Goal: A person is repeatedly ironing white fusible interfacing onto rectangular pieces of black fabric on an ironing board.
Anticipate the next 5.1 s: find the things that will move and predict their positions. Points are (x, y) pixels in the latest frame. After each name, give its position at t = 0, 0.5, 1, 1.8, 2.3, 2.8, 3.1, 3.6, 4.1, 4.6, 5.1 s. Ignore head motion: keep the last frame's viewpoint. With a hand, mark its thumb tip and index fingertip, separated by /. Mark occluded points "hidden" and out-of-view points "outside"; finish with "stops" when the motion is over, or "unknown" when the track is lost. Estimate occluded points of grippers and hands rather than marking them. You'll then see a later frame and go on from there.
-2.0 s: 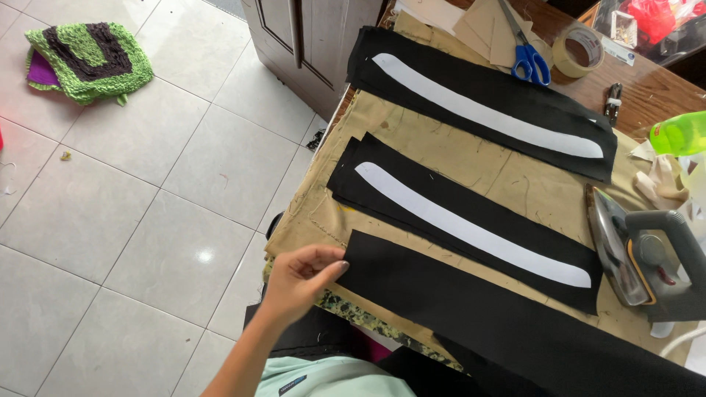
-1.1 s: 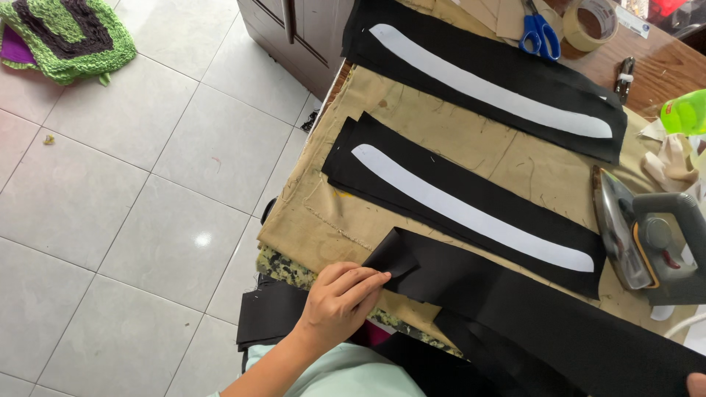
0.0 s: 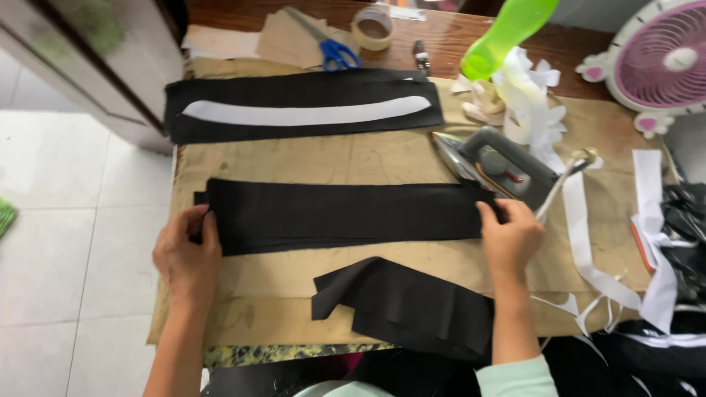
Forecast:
white curved interfacing strip: (580, 243) (580, 243) (583, 243) (338, 274) (336, 255) (344, 223) (342, 218) stops
left hand: (208, 220)/(205, 215) (202, 221)/(199, 218) (184, 224)/(171, 211) (284, 276)/(294, 264) (248, 249)/(251, 243) (258, 240)/(220, 222) (258, 231)/(219, 210) (297, 244)/(257, 212) (314, 258)/(295, 220) stops
right hand: (481, 211)/(499, 209) (473, 205)/(486, 205) (576, 257)/(598, 261) (425, 296)/(427, 298) (436, 284)/(435, 282) (453, 214)/(460, 205) (455, 212)/(462, 205) (449, 219)/(469, 201) (403, 260)/(417, 222) (404, 258)/(421, 218) (407, 257)/(427, 221)

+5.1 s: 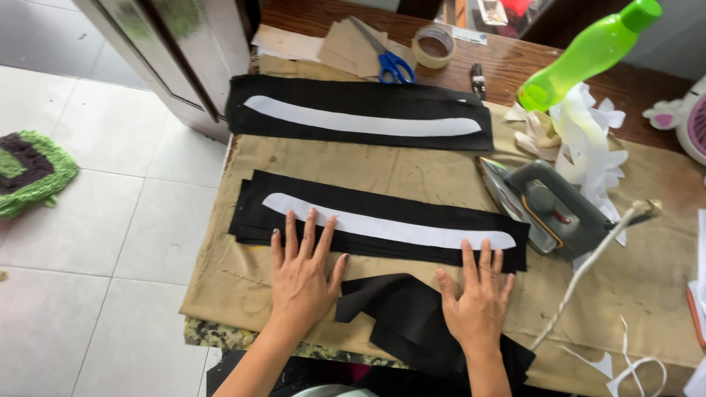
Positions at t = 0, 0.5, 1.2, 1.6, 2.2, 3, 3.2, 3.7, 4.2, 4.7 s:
grey electric iron: (544, 206) (544, 206) (544, 206) (546, 203) (483, 232) (483, 233) (483, 235) stops
left hand: (347, 263)/(333, 222) (349, 262)/(334, 222) (349, 263)/(336, 222) (350, 262)/(338, 221) (340, 257)/(329, 218) (326, 250)/(314, 215) (323, 249)/(307, 214) (308, 247)/(288, 213) (307, 247)/(281, 214) (306, 243)/(287, 215)
right hand: (439, 281)/(465, 247) (441, 281)/(468, 247) (476, 259)/(500, 242) (524, 180)/(561, 196) (453, 226)/(501, 236) (454, 224)/(500, 234) (452, 231)/(497, 237) stops

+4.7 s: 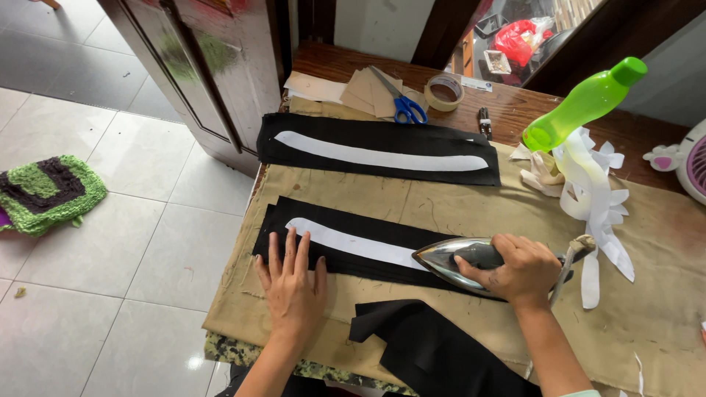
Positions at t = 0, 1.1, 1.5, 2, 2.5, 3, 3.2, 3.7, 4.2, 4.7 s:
grey electric iron: (488, 267) (488, 265) (491, 266) (494, 263) (489, 263) (452, 259) (444, 258) (440, 255) (438, 254) (434, 255)
left hand: (324, 265)/(309, 238) (291, 235)/(300, 250) (292, 221)/(252, 200) (303, 227)/(256, 196) (293, 227)/(256, 199) stops
right hand: (460, 260)/(502, 266) (459, 268)/(500, 260) (461, 265)/(501, 260) (463, 255)/(510, 266) (460, 265)/(499, 260) (419, 263)/(458, 255) (411, 259)/(450, 253) (407, 251)/(451, 260) (405, 250)/(448, 259) (403, 257)/(442, 252)

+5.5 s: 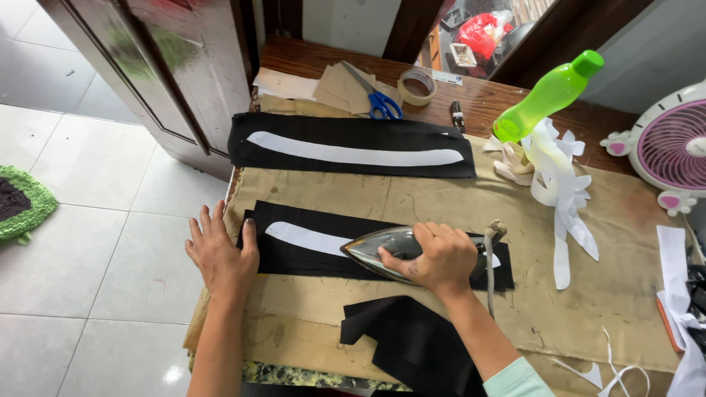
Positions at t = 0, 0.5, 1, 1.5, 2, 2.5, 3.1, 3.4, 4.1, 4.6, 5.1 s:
grey electric iron: (413, 255) (406, 255) (397, 253) (390, 252) (380, 250) (370, 248) (356, 246) (338, 243) (288, 229) stops
left hand: (250, 229)/(222, 210) (221, 230)/(198, 211) (217, 229)/(196, 211) (216, 229)/(196, 212) (213, 229)/(194, 212) (206, 230)/(189, 212) (200, 231)/(184, 213) (185, 237)/(170, 215) (163, 248)/(151, 235) stops
right hand: (383, 258)/(422, 251) (377, 257)/(414, 249) (369, 256)/(406, 249) (360, 256)/(398, 248) (351, 253)/(388, 246) (341, 252)/(378, 246) (326, 249)/(362, 243) (305, 247)/(342, 239) (250, 226)/(288, 219) stops

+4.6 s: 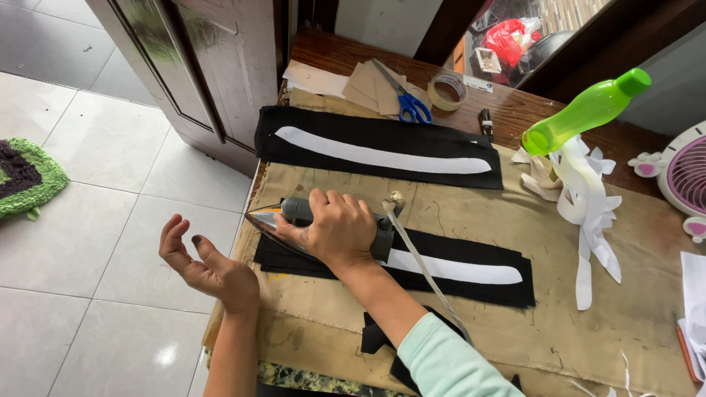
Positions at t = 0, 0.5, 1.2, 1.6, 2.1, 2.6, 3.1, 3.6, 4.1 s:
grey electric iron: (322, 229) (322, 229) (319, 230) (319, 230) (320, 230) (319, 230) (324, 227) (324, 227) (378, 249)
left hand: (194, 243)/(186, 231) (192, 244)/(186, 232) (191, 244)/(188, 233) (192, 245)/(188, 234) (192, 245)/(188, 234) (192, 245)/(188, 234) (197, 250)/(193, 234) (202, 250)/(197, 231) (226, 233)/(225, 223)
right hand: (280, 223)/(321, 220) (279, 223)/(321, 221) (280, 225)/(320, 220) (281, 225)/(320, 219) (277, 225)/(320, 221) (279, 224)/(321, 221) (281, 220)/(322, 219) (282, 220)/(322, 220) (337, 255)/(378, 241)

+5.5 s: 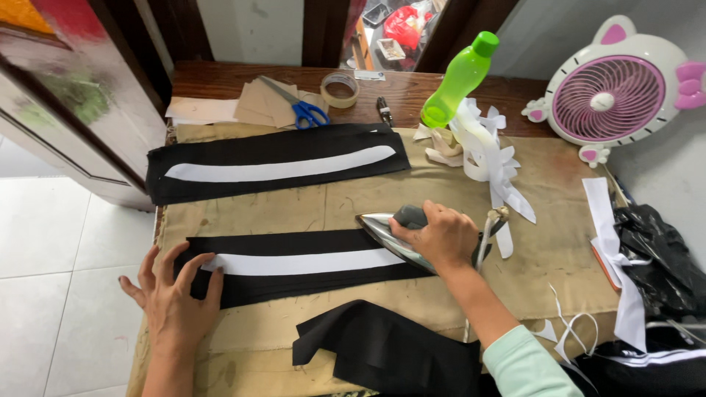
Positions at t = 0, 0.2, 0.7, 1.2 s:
grey electric iron: (421, 238) (431, 245) (476, 227) (482, 219)
left hand: (218, 279)/(212, 267) (214, 276)/(211, 266) (216, 278)/(213, 270) (199, 274)/(201, 276)
right hand: (392, 225)/(432, 234) (404, 237)/(445, 240) (461, 203)/(497, 215) (476, 207)/(498, 207)

